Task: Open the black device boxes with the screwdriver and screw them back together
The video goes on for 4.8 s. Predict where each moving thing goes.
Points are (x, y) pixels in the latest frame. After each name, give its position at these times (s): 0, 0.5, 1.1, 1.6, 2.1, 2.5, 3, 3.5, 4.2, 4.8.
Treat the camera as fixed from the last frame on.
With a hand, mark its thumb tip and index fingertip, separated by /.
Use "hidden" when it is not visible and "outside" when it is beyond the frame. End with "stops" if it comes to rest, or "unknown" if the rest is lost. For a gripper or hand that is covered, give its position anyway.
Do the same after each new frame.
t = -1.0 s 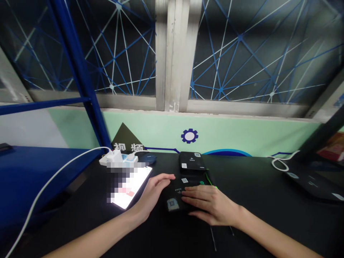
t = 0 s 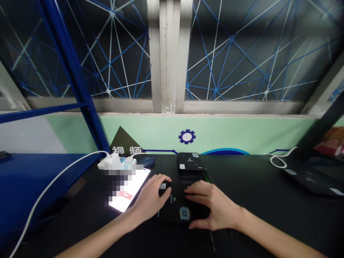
black device box with stickers: (177, 201) (173, 195) (167, 187) (169, 176) (170, 170) (171, 166) stops
black device box with stickers: (190, 162) (190, 162) (190, 162) (190, 162) (190, 162) (190, 162) (190, 162) (190, 163) (187, 167) (180, 203)
dark green and black screwdriver: (211, 234) (211, 234) (211, 234) (211, 234) (206, 211) (212, 213) (211, 214) (210, 212) (211, 213) (222, 218)
left hand: (170, 188)/(174, 183) (173, 193)/(177, 183) (181, 202)/(176, 177) (179, 187)/(174, 167) (180, 181)/(175, 163) (180, 177)/(175, 160) (186, 175)/(182, 155) (188, 174)/(191, 161) (187, 181)/(186, 158) (178, 228)/(180, 190)
right hand: (192, 227)/(184, 200) (194, 194)/(189, 195) (194, 192)/(191, 195) (194, 195)/(193, 199) (195, 200)/(194, 203) (201, 205)/(199, 208) (204, 208)/(201, 211) (201, 206)/(201, 210) (199, 204)/(202, 209) (202, 195)/(212, 207)

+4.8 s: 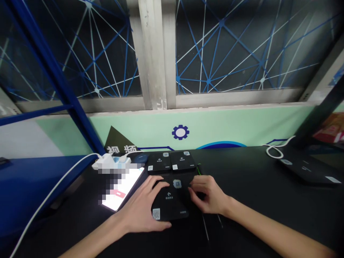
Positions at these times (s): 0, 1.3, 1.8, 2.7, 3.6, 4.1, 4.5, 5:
black device box with stickers: (170, 199) (173, 198) (173, 198) (174, 192) (175, 195) (172, 188) (172, 184) (175, 192)
dark green and black screwdriver: (203, 214) (194, 211) (193, 209) (197, 211) stops
left hand: (167, 223)/(170, 186) (177, 171)/(178, 161) (177, 171)/(177, 161) (168, 188)/(168, 175) (168, 194)/(165, 177) (164, 188)/(163, 171) (157, 177)/(165, 177) (165, 190)/(168, 176)
right hand: (190, 190)/(200, 202) (191, 187)/(192, 192) (189, 185)/(192, 192) (196, 188)/(187, 184) (179, 209)/(176, 176) (183, 186)/(181, 167) (185, 189)/(182, 177) (182, 212)/(173, 195)

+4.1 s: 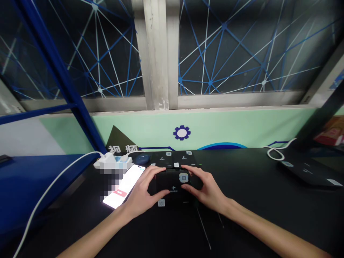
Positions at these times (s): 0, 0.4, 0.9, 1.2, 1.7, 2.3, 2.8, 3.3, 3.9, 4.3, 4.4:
lime green and black screwdriver: (220, 218) (220, 218) (220, 218) (220, 218) (210, 191) (211, 186) (211, 169) (202, 183) (205, 174) (203, 177) (204, 177)
dark green and black screwdriver: (197, 210) (197, 210) (197, 210) (197, 210) (197, 210) (197, 210) (197, 210) (197, 210) (191, 171) (188, 174) (188, 174)
left hand: (166, 187)/(166, 170) (160, 177)/(167, 176) (167, 189)/(170, 176) (166, 188)/(169, 175) (160, 181)/(164, 171) (162, 183)/(165, 173) (165, 186)/(167, 176) stops
right hand: (184, 186)/(183, 167) (187, 189)/(185, 176) (184, 212)/(175, 195) (184, 219)/(174, 199) (199, 172)/(206, 177) (201, 172)/(213, 178) (201, 162)/(205, 165) (192, 184)/(197, 187) (196, 173)/(197, 171) (194, 174)/(195, 174) (195, 174)/(196, 174)

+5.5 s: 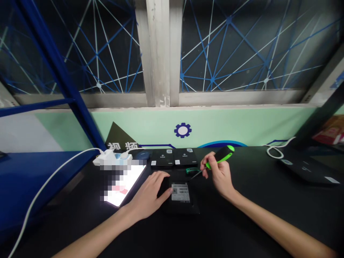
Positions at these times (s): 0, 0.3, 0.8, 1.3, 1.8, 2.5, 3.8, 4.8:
lime green and black screwdriver: (210, 164) (204, 161) (191, 165) (190, 166) (191, 167) (191, 165) (194, 165) (196, 164)
right hand: (209, 155)/(206, 164) (198, 154)/(198, 164) (184, 171)/(188, 169) (186, 175)/(190, 177) (186, 175)/(188, 176) (188, 174)/(187, 177) (188, 173)/(190, 175) (189, 173)/(190, 175)

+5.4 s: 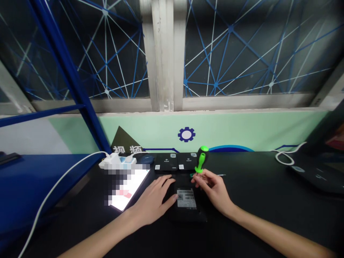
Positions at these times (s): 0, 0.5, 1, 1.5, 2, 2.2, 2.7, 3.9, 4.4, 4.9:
black device box with stickers: (187, 201) (187, 201) (186, 201) (186, 201) (186, 201) (186, 201) (186, 202) (185, 206) stops
lime green and black screwdriver: (199, 169) (199, 171) (200, 173) (199, 170) (204, 170) (211, 168) (217, 189) (217, 185) (223, 181) (218, 175)
left hand: (177, 196)/(177, 181) (176, 196)/(177, 182) (176, 195)/(176, 181) (176, 196)/(176, 181) (175, 195)/(176, 181) (176, 195)/(177, 181) (175, 196)/(176, 184) (176, 193)/(178, 182) (173, 198)/(177, 189) (176, 197)/(174, 186)
right hand: (195, 177)/(194, 180) (193, 180)/(196, 181) (193, 180)/(193, 182) (196, 179)/(193, 180) (199, 177)/(195, 178) (204, 176)/(198, 177) (202, 180)/(197, 181) (203, 175)/(202, 183) (210, 170)/(213, 185) (203, 165)/(210, 182)

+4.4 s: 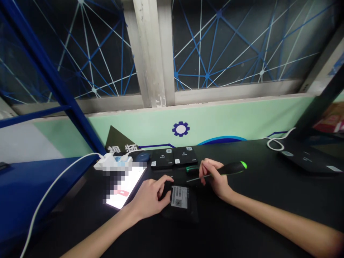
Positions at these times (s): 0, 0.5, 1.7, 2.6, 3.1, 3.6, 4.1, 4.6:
lime green and black screwdriver: (216, 172) (212, 166) (194, 167) (194, 169) (195, 166) (194, 168) (193, 167) (193, 170)
right hand: (204, 162)/(208, 176) (197, 158)/(204, 174) (187, 178)/(192, 180) (187, 178)/(190, 180) (189, 176)/(191, 179) (189, 177)/(188, 179) (189, 176)/(190, 178) (186, 180)/(193, 179)

